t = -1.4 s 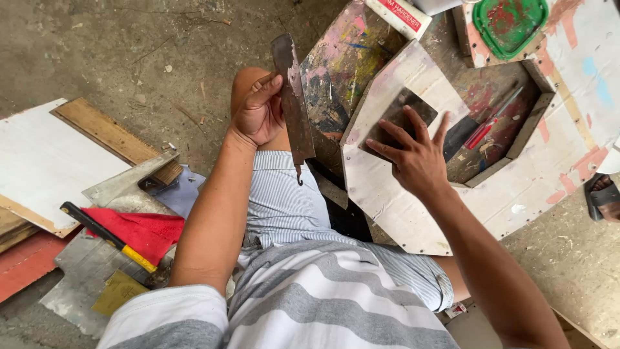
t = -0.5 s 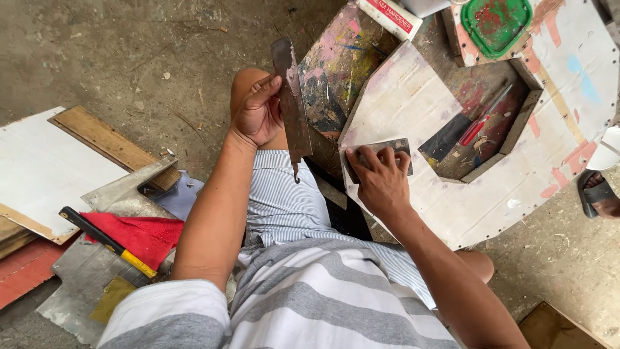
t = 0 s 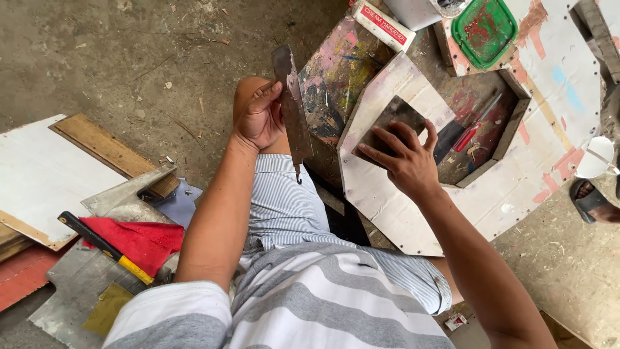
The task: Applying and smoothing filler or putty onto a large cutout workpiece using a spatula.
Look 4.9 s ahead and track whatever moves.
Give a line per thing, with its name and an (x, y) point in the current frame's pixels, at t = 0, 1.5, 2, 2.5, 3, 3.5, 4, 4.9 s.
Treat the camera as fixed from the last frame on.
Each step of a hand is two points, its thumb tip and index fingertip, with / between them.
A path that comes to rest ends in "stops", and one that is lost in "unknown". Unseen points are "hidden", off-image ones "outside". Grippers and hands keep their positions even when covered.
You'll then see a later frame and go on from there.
long metal putty blade with hooked tang: (294, 109) (293, 107) (292, 106) (292, 109) (292, 107) (292, 107) (291, 106) (406, 144)
dark rectangular metal scraper: (390, 132) (396, 141) (374, 161) (381, 171) (369, 161) (367, 180) (394, 141) (462, 159)
left hand: (279, 87)/(288, 83) (279, 87)/(288, 82) (280, 87)/(289, 84) (278, 89)/(287, 86) (279, 87)/(287, 85) (279, 87)/(289, 81) (278, 87)/(288, 81) (385, 110)/(391, 117)
right hand: (388, 153)/(360, 146) (392, 153)/(371, 136) (359, 170)/(348, 152) (374, 163)/(370, 158) (366, 146)/(369, 143) (352, 166)/(356, 168) (393, 135)/(387, 134) (484, 124)/(453, 141)

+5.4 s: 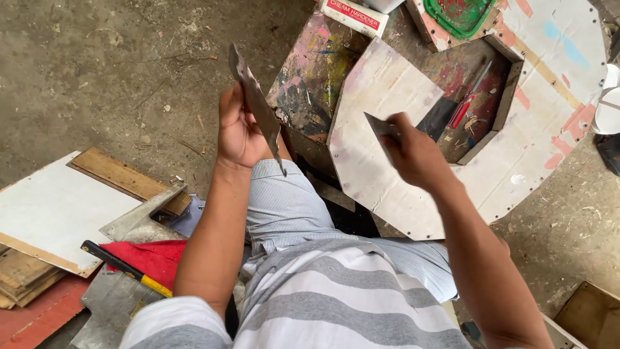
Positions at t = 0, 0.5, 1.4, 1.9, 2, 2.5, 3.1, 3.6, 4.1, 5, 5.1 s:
long metal putty blade with hooked tang: (258, 104) (264, 126) (266, 124) (310, 106) (326, 106) (425, 129) (476, 161) (468, 186) (468, 179) (436, 146) (413, 143)
dark rectangular metal scraper: (385, 136) (369, 161) (403, 160) (527, 205) (535, 210) (556, 232) (487, 212) (603, 220) (529, 227) (497, 250) (481, 260)
left hand: (239, 85)/(249, 90) (247, 107)/(256, 115) (248, 109)/(256, 111) (284, 103)/(289, 105) (301, 102)/(302, 101) (410, 124)/(406, 111) (474, 171)/(473, 152) (475, 163)/(468, 165) (470, 156)/(466, 158) (424, 129)/(421, 123) (399, 127)/(398, 122)
right hand: (383, 141)/(387, 126) (363, 170)/(344, 153) (406, 166)/(384, 154) (523, 214)/(528, 188) (532, 218)/(538, 192) (593, 237)/(594, 222) (506, 202)/(507, 191) outside (547, 225)/(529, 189) (516, 243)/(496, 236) (497, 249)/(479, 247)

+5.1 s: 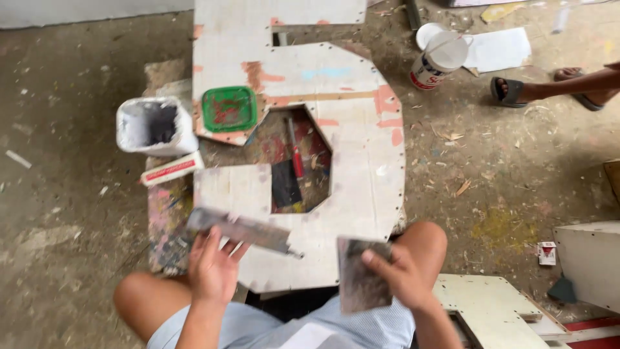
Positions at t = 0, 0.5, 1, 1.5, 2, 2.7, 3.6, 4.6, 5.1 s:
long metal putty blade with hooked tang: (241, 230) (246, 239) (246, 237) (220, 250) (248, 231) (270, 259) (311, 259) (305, 260) (306, 259)
dark rectangular metal scraper: (365, 274) (370, 232) (405, 185) (393, 194) (384, 210) (329, 282) (422, 181) (414, 176) (414, 166)
left hand: (217, 231)/(213, 228) (221, 242)/(225, 240) (219, 238)/(221, 234) (191, 255)/(195, 254) (226, 230)/(224, 228) (264, 267)/(271, 256) (299, 238)/(304, 234) stops
right hand: (366, 256)/(360, 263) (373, 212)/(365, 192) (413, 163)/(393, 160) (410, 177)/(403, 178) (406, 186)/(402, 192) (319, 247)/(311, 242) (417, 189)/(413, 171) (407, 185)/(393, 172) (412, 174)/(395, 166)

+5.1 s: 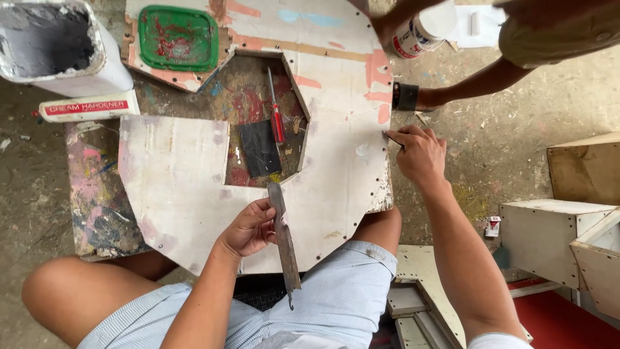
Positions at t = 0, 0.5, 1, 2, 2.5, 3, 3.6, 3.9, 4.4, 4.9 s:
dark rectangular metal scraper: (409, 139) (416, 142) (416, 153) (416, 167) (410, 163) (407, 152) (411, 172) (405, 183) stops
right hand: (406, 147)/(388, 137) (411, 151)/(389, 148) (415, 156)/(394, 144) (406, 177)/(389, 163) (399, 168)/(382, 157) (407, 162)/(389, 149) (410, 182)/(390, 172) (401, 196)/(381, 183) (400, 203)/(377, 187) (400, 193)/(382, 177)

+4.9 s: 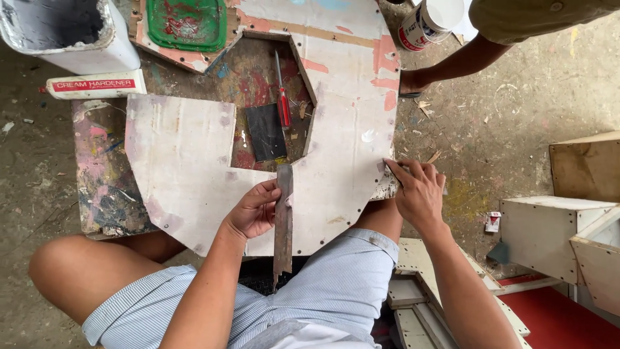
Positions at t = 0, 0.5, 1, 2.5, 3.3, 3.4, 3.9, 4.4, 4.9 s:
long metal putty blade with hooked tang: (283, 221) (281, 220) (283, 219) (282, 219) (282, 220) (282, 222) (283, 222) (283, 219) (347, 222)
dark rectangular metal scraper: (412, 174) (410, 177) (404, 182) (403, 186) (396, 194) (397, 195) (406, 197) (395, 198) (387, 214)
left hand: (278, 191)/(284, 189) (278, 189)/(283, 188) (278, 189)/(283, 187) (277, 190)/(282, 189) (278, 191)/(283, 189) (277, 193)/(282, 191) (278, 194)/(282, 191) (278, 190)/(283, 190) (333, 195)/(331, 200)
right hand: (405, 182)/(387, 166) (410, 190)/(383, 181) (403, 197)/(379, 186) (393, 205)/(376, 192) (386, 205)/(371, 190) (391, 204)/(374, 191) (395, 205)/(382, 197) (388, 208)/(370, 193) (389, 215)/(380, 194)

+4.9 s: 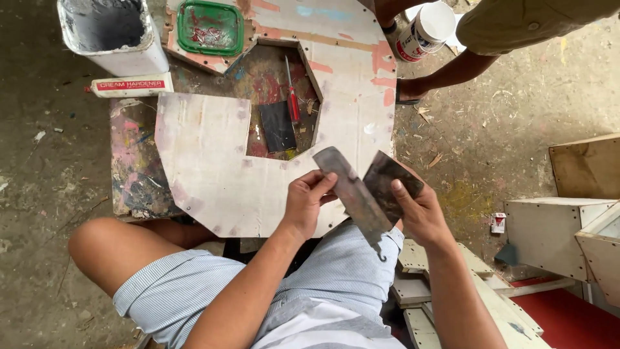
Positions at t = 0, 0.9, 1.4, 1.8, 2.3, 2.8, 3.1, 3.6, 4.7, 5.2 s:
long metal putty blade with hooked tang: (354, 197) (320, 167) (321, 190) (311, 191) (309, 190) stops
dark rectangular metal scraper: (389, 188) (365, 209) (440, 187) (407, 178) (407, 182) (400, 179) (409, 185) (392, 192) (386, 206) (386, 206)
left hand: (341, 173)/(339, 178) (312, 171)/(315, 175) (310, 177)/(311, 181) (299, 168)/(302, 168) (296, 167)/(300, 167) (296, 165)/(299, 167) stops
right hand: (392, 188)/(383, 171) (373, 184)/(371, 170) (462, 172)/(461, 146) (402, 181)/(387, 166) (398, 184)/(385, 179) (391, 187)/(376, 178) (403, 191)/(385, 184) (386, 209)/(364, 199) (379, 221)/(362, 206) (381, 223)/(356, 213)

